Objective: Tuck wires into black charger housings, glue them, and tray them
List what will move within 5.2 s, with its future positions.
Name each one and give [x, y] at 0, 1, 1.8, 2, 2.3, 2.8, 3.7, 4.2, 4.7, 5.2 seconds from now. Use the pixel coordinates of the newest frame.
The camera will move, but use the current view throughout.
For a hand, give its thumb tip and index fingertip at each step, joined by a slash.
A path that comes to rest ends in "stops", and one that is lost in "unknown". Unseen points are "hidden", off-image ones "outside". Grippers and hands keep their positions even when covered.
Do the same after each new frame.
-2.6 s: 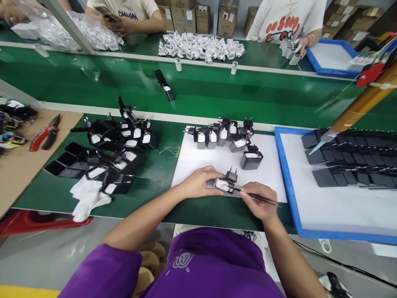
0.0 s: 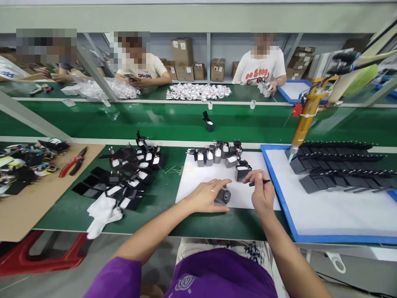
black tweezers: [261, 183] hidden [251, 161] [253, 168] [253, 192] [269, 202] [258, 204] [256, 210] [255, 212] [266, 203]
black charger housing: [223, 196] [227, 201] [212, 175] stops
black charger housing: [243, 171] [243, 171] [243, 171] [244, 171] [241, 187] [240, 190] [234, 203] stops
black charger housing: [209, 123] [184, 134] [169, 154] stops
left hand: [228, 211]/[230, 182] [225, 216]/[228, 187] [214, 183]/[211, 173] [216, 185]/[211, 168] [222, 193]/[224, 185] [240, 200]/[240, 184] [233, 208]/[236, 192] [232, 209]/[235, 197] [232, 209]/[234, 199] [232, 211]/[233, 200]
right hand: [259, 173]/[250, 181] [177, 132]/[180, 129] [240, 165]/[244, 155] [242, 176]/[246, 163] [240, 193]/[242, 180] [274, 190]/[257, 201] [242, 203]/[239, 203] [240, 210]/[236, 209] [240, 210]/[234, 205] [250, 199]/[249, 203]

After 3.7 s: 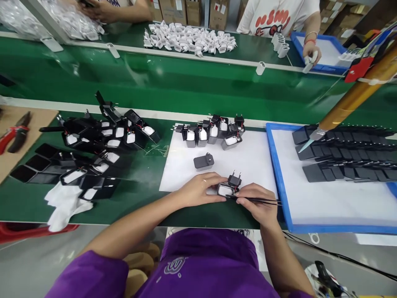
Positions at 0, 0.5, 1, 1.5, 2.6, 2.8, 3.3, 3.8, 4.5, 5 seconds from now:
black tweezers: [257, 200] [254, 207] [252, 208] [267, 200] [269, 190] [273, 190] [272, 190] [272, 191] [249, 194] [253, 174]
black charger housing: [226, 190] [227, 191] [226, 192] [226, 193] [228, 184] [230, 189] [229, 196] [229, 194] [231, 193] [213, 176]
left hand: [226, 201]/[231, 182] [225, 202]/[229, 186] [226, 203]/[227, 189] [225, 204]/[227, 190] [227, 192]/[241, 179] [231, 199]/[246, 181] [239, 208]/[239, 194] [233, 199]/[233, 190] [230, 199]/[233, 181] [215, 183]/[218, 162]
right hand: [238, 198]/[235, 197] [234, 204]/[230, 204] [235, 202]/[228, 199] [248, 194]/[246, 199] [259, 184]/[255, 187] [262, 183]/[259, 187] [262, 182]/[257, 185] [261, 184]/[257, 187] [238, 198]/[238, 190] [247, 170]/[242, 166]

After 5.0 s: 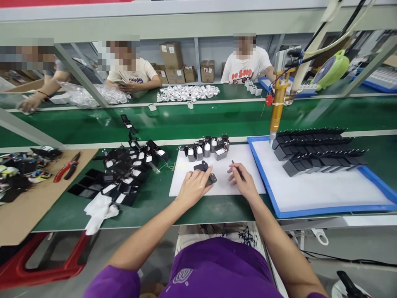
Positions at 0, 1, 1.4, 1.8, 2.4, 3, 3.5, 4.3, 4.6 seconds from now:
black tweezers: [239, 172] [246, 182] [257, 191] [252, 193] [249, 196] [251, 192] [249, 197] [264, 185] [264, 186]
black charger housing: [220, 153] [231, 179] [231, 183] [230, 188] [230, 189] [230, 190] [230, 189] [232, 177] [233, 177]
left hand: [212, 184]/[212, 167] [224, 201]/[226, 182] [234, 192]/[233, 178] [233, 199]/[235, 184] [233, 199]/[235, 186] [234, 200]/[236, 187] [234, 199]/[236, 186] [241, 186]/[235, 170] [236, 183]/[238, 171]
right hand: [233, 169]/[230, 169] [235, 188]/[240, 179] [247, 191]/[243, 186] [239, 195]/[236, 196] [236, 196]/[232, 194] [240, 193]/[236, 193] [236, 194]/[233, 196] [257, 182]/[255, 183] [254, 183]/[253, 184]

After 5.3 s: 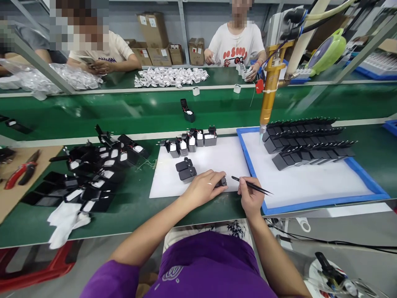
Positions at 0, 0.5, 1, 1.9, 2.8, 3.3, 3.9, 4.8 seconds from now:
black tweezers: [250, 186] [250, 186] [235, 182] [235, 182] [224, 166] stops
black charger housing: [221, 181] [223, 183] [225, 183] [224, 181] [200, 182] [197, 191] [196, 191] [192, 187]
black charger housing: [188, 112] [188, 112] [188, 112] [188, 112] [188, 112] [220, 111] [140, 156] hidden
black charger housing: [15, 125] [15, 125] [15, 125] [15, 125] [15, 125] [98, 135] [133, 139] [140, 150]
left hand: [227, 187]/[226, 176] [225, 188]/[224, 176] [225, 189]/[225, 175] [227, 189]/[223, 175] [200, 189]/[202, 172] [205, 199]/[198, 171] [205, 199]/[195, 169] [200, 200]/[181, 157]

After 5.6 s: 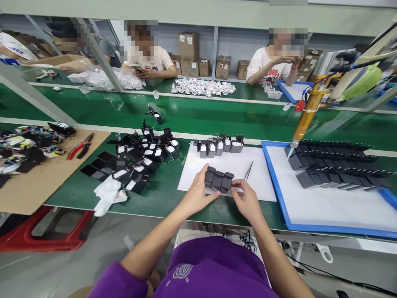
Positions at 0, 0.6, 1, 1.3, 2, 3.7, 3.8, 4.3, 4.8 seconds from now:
black charger housing: [210, 176] [211, 178] [211, 179] [212, 184] [290, 183] hidden hidden hidden hidden
black charger housing: [218, 180] [220, 181] [220, 179] [219, 180] [304, 182] hidden hidden hidden hidden
black charger housing: [227, 183] [229, 181] [228, 176] [225, 175] [316, 180] hidden hidden hidden hidden
black charger housing: [156, 115] [156, 115] [156, 115] [156, 115] [156, 115] [156, 115] [156, 115] [207, 121] [180, 138]
left hand: [218, 190]/[207, 164] [219, 179]/[211, 162] [216, 183]/[207, 167] [213, 190]/[206, 170] [209, 179]/[207, 167] [199, 164]/[200, 163] [201, 162]/[201, 162] [204, 168]/[205, 167] [200, 162]/[200, 159]
right hand: [232, 187]/[231, 186] [229, 179]/[234, 173] [225, 186]/[231, 176] [212, 189]/[227, 165] [291, 189]/[322, 173] [328, 179]/[341, 165] [275, 160]/[273, 154] [210, 127]/[211, 122] [177, 142]/[179, 137]

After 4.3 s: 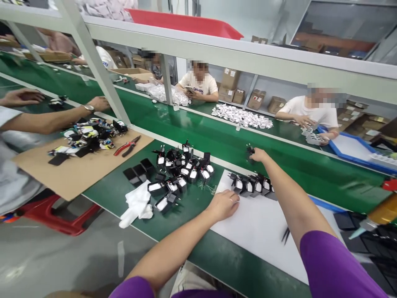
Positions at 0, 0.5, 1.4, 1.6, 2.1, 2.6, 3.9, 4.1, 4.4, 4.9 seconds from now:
black tweezers: [286, 235] [286, 235] [286, 235] [286, 235] [292, 229] [296, 243] [283, 248] [283, 246] [285, 241] [306, 232]
black charger housing: [251, 152] [220, 162] stops
black charger housing: [238, 185] [238, 185] [239, 182] [239, 181] [234, 186] [253, 226] [253, 226] [253, 226] [253, 225] [258, 217]
black charger housing: hidden hidden [274, 195] [273, 202] [278, 204] stops
left hand: [238, 203]/[238, 202] [235, 195]/[235, 191] [244, 197]/[234, 178] [246, 194]/[236, 174] [230, 192]/[230, 181] [245, 233]/[254, 223] [255, 241]/[256, 226] [255, 240]/[255, 227] [254, 239]/[254, 225] [264, 230]/[263, 214]
right hand: [249, 158]/[250, 152] [215, 165]/[217, 159] [264, 178]/[259, 174] [264, 181]/[261, 180] [301, 244]/[282, 224] [287, 241]/[293, 242] [268, 242]/[262, 238] [268, 241]/[262, 237] [273, 238]/[268, 236] [293, 228]/[290, 224]

